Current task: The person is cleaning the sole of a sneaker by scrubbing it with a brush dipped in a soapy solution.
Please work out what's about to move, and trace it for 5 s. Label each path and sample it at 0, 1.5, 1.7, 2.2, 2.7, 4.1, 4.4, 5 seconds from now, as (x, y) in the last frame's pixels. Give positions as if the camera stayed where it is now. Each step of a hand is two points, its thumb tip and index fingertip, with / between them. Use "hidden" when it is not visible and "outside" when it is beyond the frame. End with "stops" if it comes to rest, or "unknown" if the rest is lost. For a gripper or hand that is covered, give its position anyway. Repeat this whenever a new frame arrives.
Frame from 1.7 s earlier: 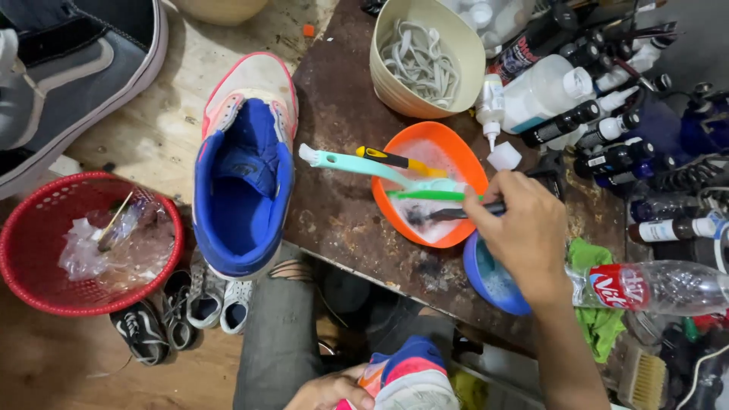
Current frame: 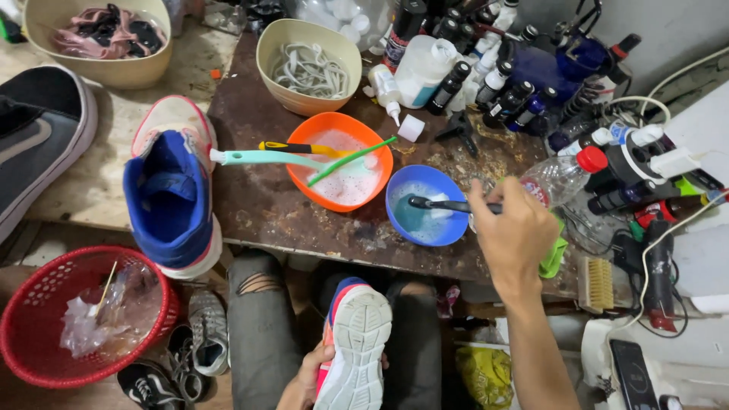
pink and blue sneaker with white sole: (354, 347) (364, 400) outside outside outside outside outside outside
black scrubbing brush: (453, 206) (420, 344) (431, 366) (439, 389) (446, 389) (456, 399) outside outside
left hand: (338, 406)/(353, 385) (360, 370)/(389, 375) (363, 383)/(406, 397) outside outside outside outside/(371, 407) outside
right hand: (475, 183)/(494, 208) (424, 302)/(450, 322) (422, 321)/(457, 335) (456, 337)/(465, 356) (468, 341)/(481, 365) (494, 361)/(506, 397) (474, 373)/(484, 408) (441, 368)/(452, 396)

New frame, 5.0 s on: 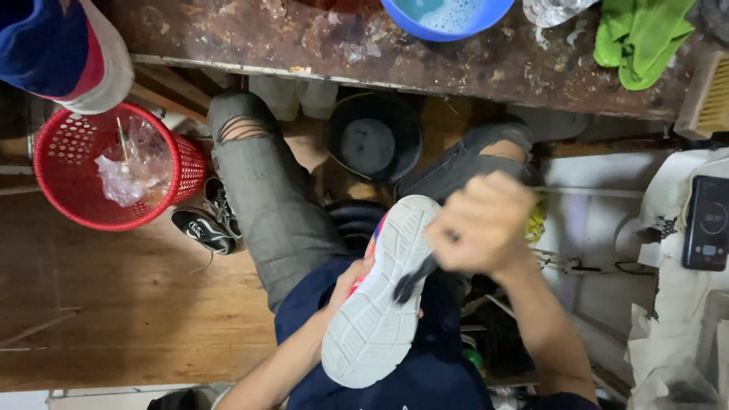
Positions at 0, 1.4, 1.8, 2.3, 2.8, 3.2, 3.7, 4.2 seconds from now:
black scrubbing brush: (426, 269) (471, 230) (449, 267) (462, 247) (479, 231) (423, 297) (432, 280) (439, 250)
left hand: (360, 262)/(389, 254) (373, 271)/(395, 279) (378, 273)/(398, 286) (388, 275)/(403, 293) (394, 267)/(405, 289) (399, 271)/(407, 297) (401, 277)/(414, 290) (402, 288)/(415, 297)
right hand: (447, 206)/(458, 238) (520, 178)/(524, 209) (489, 211)/(497, 249) (504, 186)/(517, 226) (548, 180)/(552, 219) (442, 239)/(456, 266) (458, 223)/(473, 260) (465, 183)/(487, 221)

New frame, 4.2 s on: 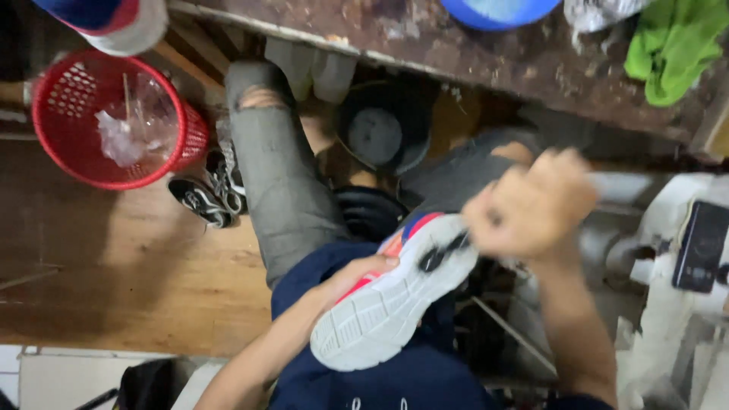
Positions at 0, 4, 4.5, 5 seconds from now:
pink and blue sneaker with white sole: (391, 292) (360, 137) (369, 149) (367, 252)
left hand: (411, 276)/(419, 288) (323, 107)/(344, 136) (346, 110)/(366, 139) (389, 168)/(410, 170)

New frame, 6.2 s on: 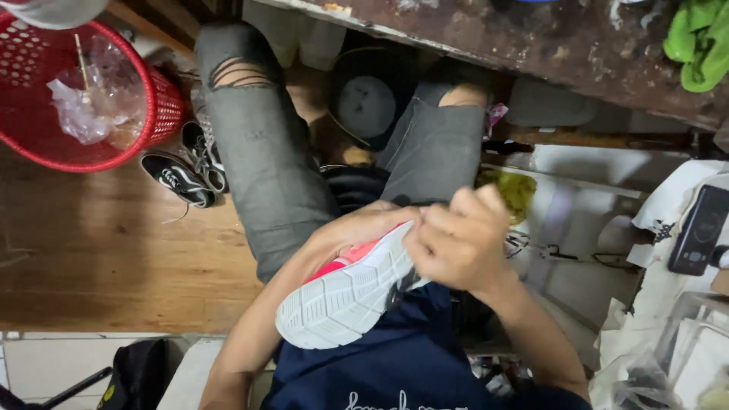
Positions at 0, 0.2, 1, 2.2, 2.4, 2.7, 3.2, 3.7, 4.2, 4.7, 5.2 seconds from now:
pink and blue sneaker with white sole: (353, 287) (369, 286) (375, 287) (373, 286) (376, 285) (375, 285) (372, 287) (370, 290) (370, 290) (375, 289) (369, 290)
black scrubbing brush: (410, 280) (447, 249) (463, 238) (447, 256) (466, 239) (459, 242) (453, 253) (431, 272) (431, 263) (467, 240) (444, 259)
left hand: (423, 214)/(413, 233) (429, 218)/(416, 240) (435, 222)/(417, 242) (437, 220)/(418, 243) (436, 222)/(418, 243) (437, 220)/(419, 243) (437, 221)/(419, 243) (436, 220)/(418, 240) (434, 221)/(414, 243) (446, 216)/(413, 242) (441, 220)/(414, 241)
right hand: (443, 204)/(449, 230) (478, 197)/(483, 231) (499, 196)/(498, 230) (490, 206)/(487, 240) (499, 199)/(500, 233) (491, 202)/(492, 234) (492, 208)/(488, 239) (476, 210)/(474, 242) (490, 209)/(485, 242) (516, 197)/(511, 231) (483, 211)/(483, 242)

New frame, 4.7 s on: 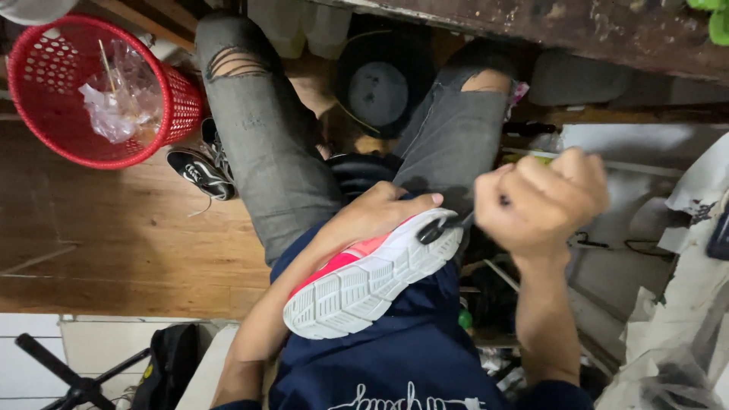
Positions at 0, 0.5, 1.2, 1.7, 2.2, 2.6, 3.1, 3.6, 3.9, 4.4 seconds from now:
pink and blue sneaker with white sole: (370, 273) (365, 274) (369, 268) (368, 267) (365, 265) (367, 270) (364, 269) (365, 270) (362, 268) (364, 258)
black scrubbing brush: (458, 221) (433, 240) (446, 230) (437, 230) (419, 251) (419, 248) (403, 263) (425, 237) (423, 235) (454, 236)
left hand: (440, 198)/(410, 226) (436, 202)/(413, 225) (431, 197)/(418, 221) (425, 194)/(413, 215) (425, 193)/(415, 216) (422, 195)/(412, 217) (421, 196)/(410, 219) (421, 193)/(413, 213) (418, 189)/(413, 206) (415, 185)/(412, 205)
right hand: (510, 173)/(504, 210) (474, 190)/(474, 222) (515, 186)/(506, 228) (481, 179)/(478, 215) (480, 190)/(476, 228) (462, 196)/(460, 232) (461, 198)/(460, 240) (475, 190)/(472, 225) (478, 188)/(473, 222) (499, 198)/(490, 240)

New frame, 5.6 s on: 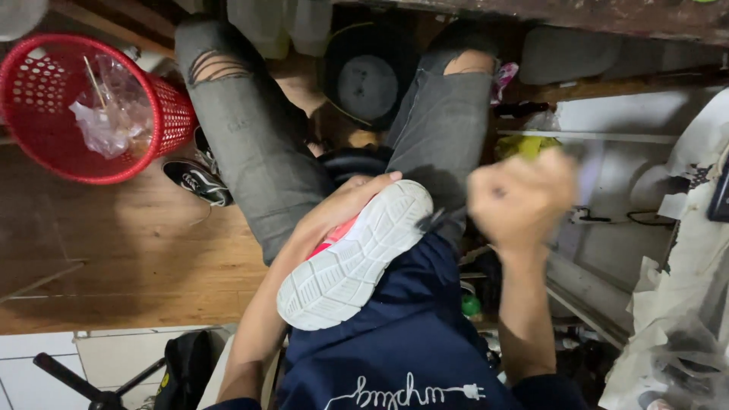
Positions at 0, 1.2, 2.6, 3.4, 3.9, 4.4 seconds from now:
black scrubbing brush: (453, 213) (491, 217) (456, 251) (442, 237) (426, 244) (460, 231)
left hand: (399, 179)/(387, 205) (422, 204)/(419, 231) (424, 203)/(416, 230) (424, 204)/(405, 237) (417, 205)/(402, 234) (423, 202)/(410, 230)
right hand: (502, 171)/(502, 208) (534, 178)/(531, 222) (509, 205)/(509, 238) (486, 186)/(483, 215) (480, 200)/(471, 227) (510, 191)/(504, 217)

